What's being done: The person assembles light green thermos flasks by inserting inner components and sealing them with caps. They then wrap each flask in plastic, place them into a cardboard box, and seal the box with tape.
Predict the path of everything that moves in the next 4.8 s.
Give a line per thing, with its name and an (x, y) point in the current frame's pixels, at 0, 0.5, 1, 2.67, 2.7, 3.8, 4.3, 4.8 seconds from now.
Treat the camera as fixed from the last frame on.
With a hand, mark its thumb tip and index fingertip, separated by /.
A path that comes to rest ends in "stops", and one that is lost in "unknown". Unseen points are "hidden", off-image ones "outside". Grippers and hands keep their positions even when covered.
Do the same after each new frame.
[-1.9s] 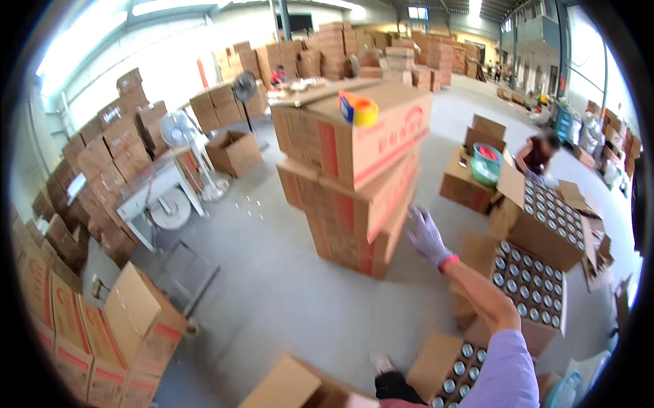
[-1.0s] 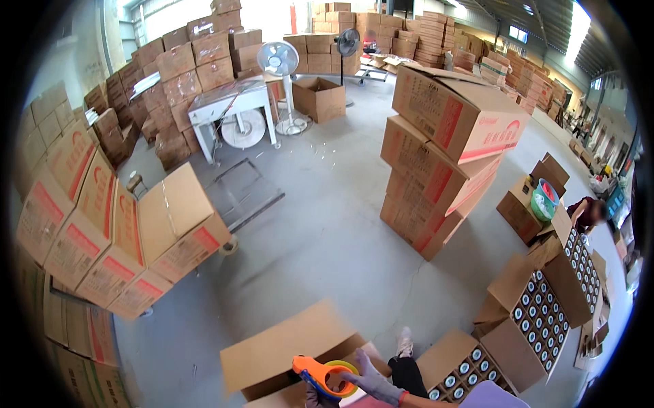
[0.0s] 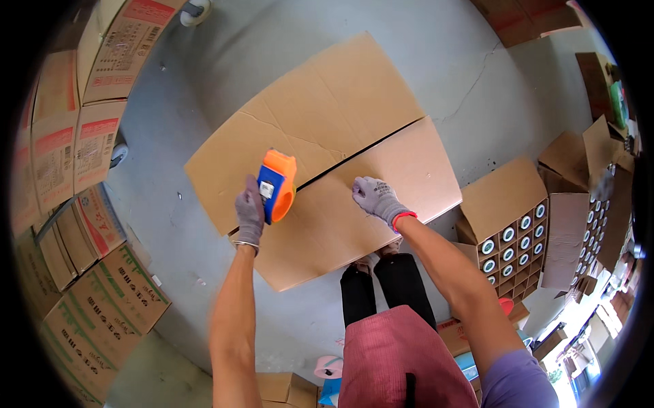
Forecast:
orange and blue tape dispenser: (276, 187) (294, 203) (296, 197) (394, 140) (393, 143) (248, 240) (220, 239) (212, 238)
cardboard carton with red print: (322, 173) (327, 169) (327, 169) (334, 164) (334, 166) (290, 196) (306, 189) (259, 198)
left hand: (250, 180)/(259, 198) (270, 197)/(270, 202) (277, 193)/(274, 198) (379, 147)/(372, 139) (372, 152)/(364, 148) (240, 246)/(240, 245) (235, 235)/(234, 231) (218, 239)/(225, 232)
right hand: (351, 195)/(354, 190) (310, 181)/(306, 185) (330, 170)/(322, 180) (413, 112)/(424, 112) (409, 112)/(424, 110) (290, 201)/(309, 174) (422, 105)/(443, 103) (436, 165)/(436, 171)

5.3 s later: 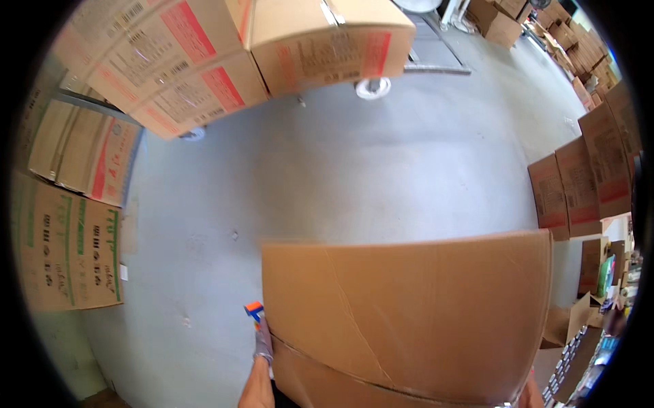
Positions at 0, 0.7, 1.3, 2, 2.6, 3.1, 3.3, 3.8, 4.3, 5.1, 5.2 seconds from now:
orange and blue tape dispenser: (255, 313) (149, 257) (370, 13) outside hidden (626, 133) (630, 172) (620, 266) (591, 344) (573, 351) (573, 351)
cardboard carton with red print: (404, 331) (413, 106) outside (328, 11) (353, 4) stops
left hand: (260, 317)/(270, 315) (193, 232)/(213, 213) (351, 36)/(357, 46) outside/(299, 11) outside (617, 105)/(609, 118) (619, 150)/(611, 166) (599, 257)/(593, 262) (578, 338)/(574, 344) (567, 325)/(567, 322) (570, 303)/(569, 299)

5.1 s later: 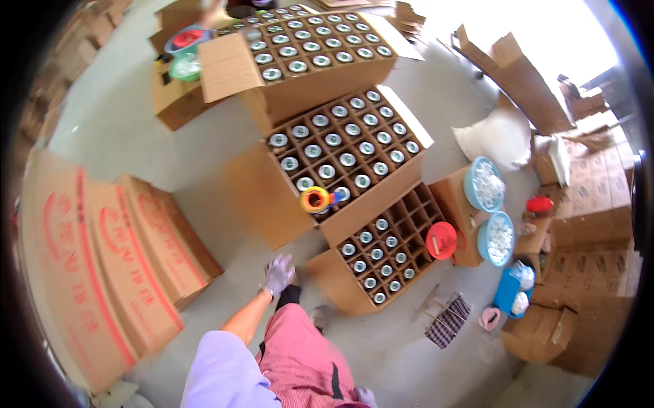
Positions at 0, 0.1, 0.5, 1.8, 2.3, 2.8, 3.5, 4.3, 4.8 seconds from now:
cardboard carton of green flasks: (72, 270) (72, 270) (72, 270) (55, 279) (87, 238) (107, 285) (138, 312) (224, 373) (246, 396)
left hand: (293, 271)/(288, 258) (272, 293)/(265, 282) (104, 380)/(102, 374) unknown
right hand: (353, 391)/(354, 389) (354, 377)/(354, 373) (308, 305)/(309, 299) unknown

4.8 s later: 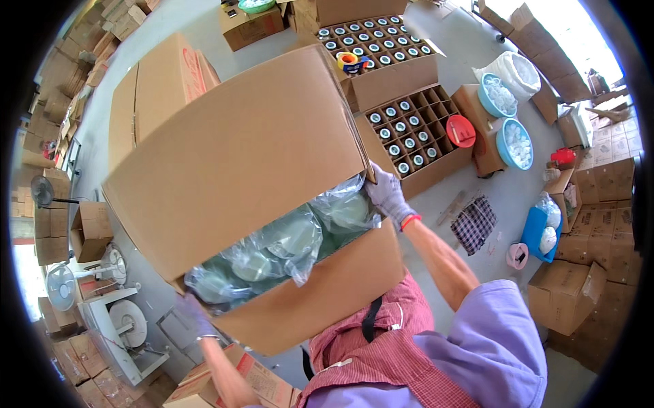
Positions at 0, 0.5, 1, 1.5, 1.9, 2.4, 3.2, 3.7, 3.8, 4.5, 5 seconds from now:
cardboard carton of green flasks: (261, 214) (323, 236) (354, 247) (364, 246) (364, 242) (371, 242) (353, 240) (364, 241) (359, 233) stops
left hand: (185, 288)/(178, 280) (317, 177)/(324, 165) (403, 202)/(404, 203) (371, 247)/(376, 244) (346, 253)/(349, 247) (292, 214)/(291, 193) (299, 207)/(294, 191) (384, 293)/(377, 280) (402, 292)/(395, 279) (437, 239)/(423, 230) (439, 197)/(424, 193)
right hand: (365, 181)/(367, 161) (356, 302)/(348, 302) (332, 297)/(325, 294) (379, 274)/(381, 270) (375, 268)/(377, 261) (438, 311)/(441, 305) (405, 293)/(395, 290) (436, 296)/(430, 295) (453, 308)/(447, 307) (489, 271)/(484, 271) (495, 185)/(491, 186)

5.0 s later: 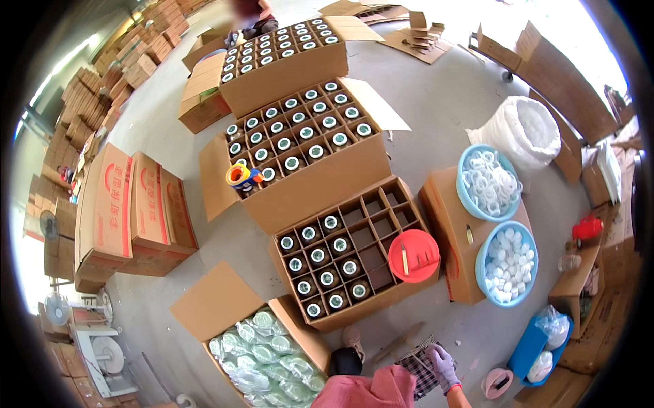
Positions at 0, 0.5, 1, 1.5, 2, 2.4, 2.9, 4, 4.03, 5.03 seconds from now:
cardboard carton of green flasks: (261, 357) (261, 357) (261, 357) (284, 371) (293, 375) (292, 372) (287, 375) stops
light green thermos flask: outside outside outside outside outside outside (341, 383) (334, 381) (333, 383) (325, 400)
clear plastic bag: outside outside outside outside outside outside (339, 384) (332, 393) (330, 394) (400, 304)
left hand: (321, 365)/(308, 353) (339, 351)/(322, 347) (331, 371)/(314, 375) (348, 381)/(339, 385) (356, 366)/(353, 368) (362, 368)/(354, 370) (354, 369)/(348, 370) (320, 402)/(314, 394) (320, 404)/(314, 395) outside
right hand: (431, 352)/(428, 348) (365, 342)/(367, 339) (349, 327)/(348, 318) (366, 323)/(364, 313) (354, 324)/(350, 317) (342, 327)/(333, 319) (338, 317)/(332, 312) (325, 388)/(309, 390) (324, 378)/(309, 382) (399, 294)/(397, 285)

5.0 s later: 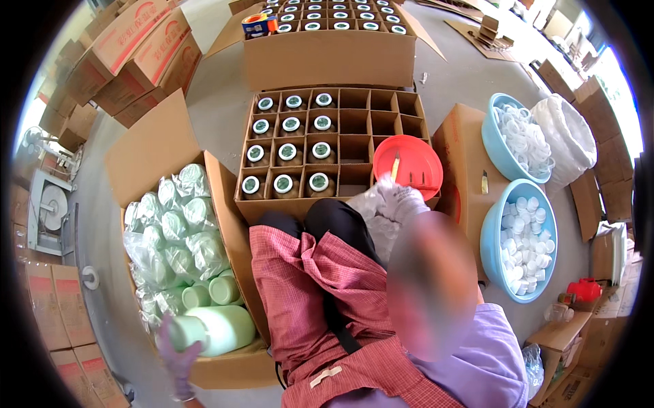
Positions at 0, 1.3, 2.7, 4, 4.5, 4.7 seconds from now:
light green thermos flask: (217, 330) (375, 318) (258, 214) (242, 236) stops
light green flask cap: (184, 333) (337, 273) (426, 153) (426, 153) hidden hidden
small knife with pale handle: (395, 166) (395, 166) (343, 257) (294, 308) (290, 313) (300, 311)
left hand: (197, 348)/(167, 314) (338, 304)/(303, 250) (295, 257)/(279, 217) (290, 275)/(257, 270) (282, 273)/(235, 267) (280, 264)/(229, 260)
right hand: (380, 209)/(382, 196) (349, 299)/(336, 236) (363, 266)/(345, 238) (318, 315)/(293, 306) (305, 310)/(271, 310) (302, 297)/(275, 296)

